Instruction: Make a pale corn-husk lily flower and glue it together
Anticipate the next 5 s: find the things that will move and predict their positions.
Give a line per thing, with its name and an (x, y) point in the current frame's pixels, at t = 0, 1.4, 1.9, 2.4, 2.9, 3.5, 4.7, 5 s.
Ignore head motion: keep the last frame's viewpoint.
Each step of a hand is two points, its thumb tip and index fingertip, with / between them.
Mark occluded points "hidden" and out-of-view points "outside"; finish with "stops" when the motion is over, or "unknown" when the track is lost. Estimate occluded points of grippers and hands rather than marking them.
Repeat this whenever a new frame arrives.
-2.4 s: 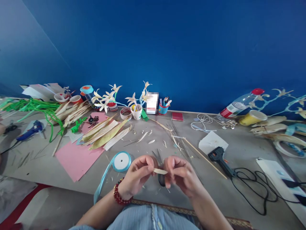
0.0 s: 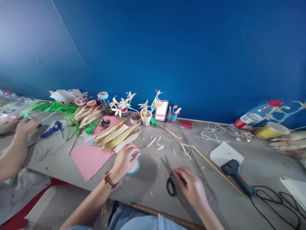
pale corn-husk strip: (151, 142) (158, 162) (154, 162) (154, 162) (158, 166) (159, 169) (164, 169) (164, 169)
black-handled scissors: (172, 175) (178, 178) (176, 179) (175, 193) (175, 199) (179, 206) (176, 201) (176, 200)
left hand: (139, 153)/(140, 154) (161, 168)/(160, 173) (156, 164)/(154, 170) (155, 163)/(155, 166) (161, 169)/(160, 174) (163, 172)/(162, 177) (164, 180)/(165, 184) (165, 180)/(165, 184)
right hand: (176, 173)/(174, 175) (171, 174)/(170, 180) (180, 190)/(180, 186) (178, 203)/(172, 196) (173, 208)/(172, 205) (175, 207)/(179, 211) (176, 209)/(181, 210) (178, 208)/(183, 210)

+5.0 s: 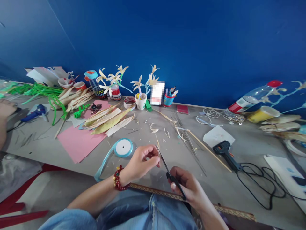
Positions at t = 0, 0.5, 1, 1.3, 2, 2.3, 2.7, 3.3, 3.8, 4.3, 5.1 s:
pale corn-husk strip: (158, 148) (159, 149) (160, 151) (161, 152) (162, 158) (159, 159) (154, 154) (155, 150) stops
black-handled scissors: (169, 174) (170, 173) (170, 172) (171, 172) (170, 173) (170, 173) (170, 174) (171, 174) (170, 172) (170, 172) (171, 166)
left hand: (158, 159)/(158, 162) (160, 158)/(157, 161) (158, 156)/(156, 159) (160, 155)/(157, 159) (158, 160)/(157, 162) (157, 158)/(155, 160) (155, 152)/(152, 156) (156, 147)/(152, 152) stops
right hand: (170, 183)/(174, 185) (169, 182)/(175, 183) (170, 181)/(175, 184) (168, 181)/(176, 183) (172, 185)/(176, 183) (173, 186)/(178, 184) (173, 187)/(179, 185) (172, 185)/(179, 185) (172, 185)/(178, 184) (171, 185)/(177, 184) (171, 173)/(178, 174)

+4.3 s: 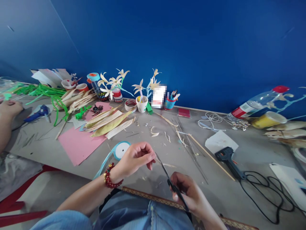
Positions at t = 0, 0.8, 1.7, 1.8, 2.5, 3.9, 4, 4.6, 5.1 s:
pale corn-husk strip: (155, 157) (156, 157) (161, 162) (162, 162) (162, 163) (157, 163) (156, 163) (157, 163) (156, 167)
black-handled scissors: (169, 179) (171, 172) (166, 176) (166, 176) (166, 176) (166, 181) stops
left hand: (155, 154)/(152, 158) (154, 152)/(153, 158) (160, 157)/(157, 160) (159, 158)/(156, 161) (160, 163)/(158, 164) (154, 164)/(156, 167) (155, 164)/(156, 166) (157, 162)/(155, 165) (156, 163)/(153, 166)
right hand: (171, 194)/(177, 192) (171, 180)/(178, 180) (167, 163)/(168, 167) (166, 161)/(168, 169) (167, 162)/(167, 169) (172, 201)/(171, 192) (171, 200)/(171, 193) (170, 197)/(173, 191) (168, 193)/(175, 191)

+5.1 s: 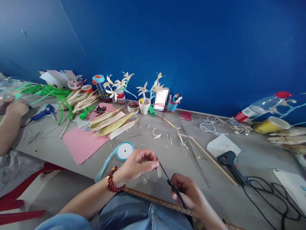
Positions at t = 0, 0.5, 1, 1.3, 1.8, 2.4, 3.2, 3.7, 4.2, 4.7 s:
pale corn-husk strip: (159, 167) (161, 170) (167, 169) (164, 172) (166, 167) (158, 157) stops
black-handled scissors: (169, 181) (182, 164) (185, 162) (184, 161) (185, 164) (168, 176) (168, 175) (168, 174) (169, 175) (172, 176)
left hand: (158, 164)/(155, 167) (161, 166)/(158, 169) (164, 171)/(161, 175) (159, 178)/(159, 180) (164, 166)/(162, 169) (161, 158)/(160, 165) (161, 156)/(158, 162) stops
right hand: (170, 194)/(176, 193) (169, 174)/(172, 168) (168, 166)/(174, 163) (167, 170)/(174, 163) (167, 168)/(173, 164) (169, 193)/(167, 188) (168, 190)/(169, 187) (169, 190)/(169, 187) (168, 191)/(171, 188) (168, 186)/(175, 188)

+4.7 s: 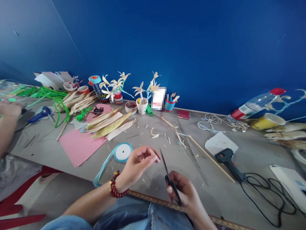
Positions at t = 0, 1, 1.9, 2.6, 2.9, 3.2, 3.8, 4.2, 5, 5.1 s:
pale corn-husk strip: (154, 155) (163, 170) (170, 166) (165, 159) (169, 165) (166, 166) (163, 176) (163, 169) stops
wooden chopsticks: (212, 158) (212, 158) (210, 157) (213, 150) (170, 158) (157, 161) (160, 166) (165, 163) (168, 164) (157, 167)
left hand: (157, 156)/(155, 163) (160, 174)/(162, 175) (168, 168)/(167, 174) (160, 161)/(160, 167) (163, 167)/(163, 173) (156, 167)/(158, 172) (158, 174)/(161, 179) (155, 170)/(154, 175) (153, 170)/(152, 176) (156, 171)/(155, 176)
right hand: (166, 186)/(173, 187) (162, 168)/(167, 175) (210, 159)/(210, 160) (219, 162)/(219, 161) (175, 169)/(171, 173) (164, 169)/(163, 179) (165, 172)/(169, 189) (172, 169)/(170, 183) (176, 167)/(174, 184) (163, 173)/(164, 190)

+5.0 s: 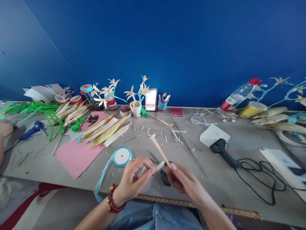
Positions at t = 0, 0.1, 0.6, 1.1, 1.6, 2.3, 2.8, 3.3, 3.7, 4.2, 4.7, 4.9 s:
pale corn-husk strip: (159, 167) (161, 165) (157, 167) (159, 168) (159, 172) (164, 167) (160, 167) (160, 165) (159, 170) (161, 175) (159, 177) (158, 172)
wooden chopsticks: (165, 160) (155, 165) (191, 157) (168, 156) (168, 155) (176, 153) (174, 154) (174, 153) (164, 155) (177, 152) (164, 156) (180, 152)
left hand: (152, 169)/(151, 174) (154, 169)/(154, 174) (152, 170)/(151, 177) (155, 172)/(156, 173) (157, 173)/(153, 176) (153, 169)/(150, 175) (159, 168)/(158, 171) (156, 166)/(157, 166) (157, 169)/(156, 174) (155, 173)/(152, 177) (158, 176)/(154, 179) (152, 172)/(149, 178)
right hand: (173, 162)/(173, 179) (161, 170)/(164, 187) (186, 159)/(189, 183) (161, 164)/(165, 168) (161, 167)/(167, 170) (167, 161)/(171, 165) (164, 164)/(168, 168) (166, 160)/(169, 166) (160, 169)/(164, 176) (172, 168)/(179, 175) (159, 175)/(167, 180) (174, 166)/(178, 169)

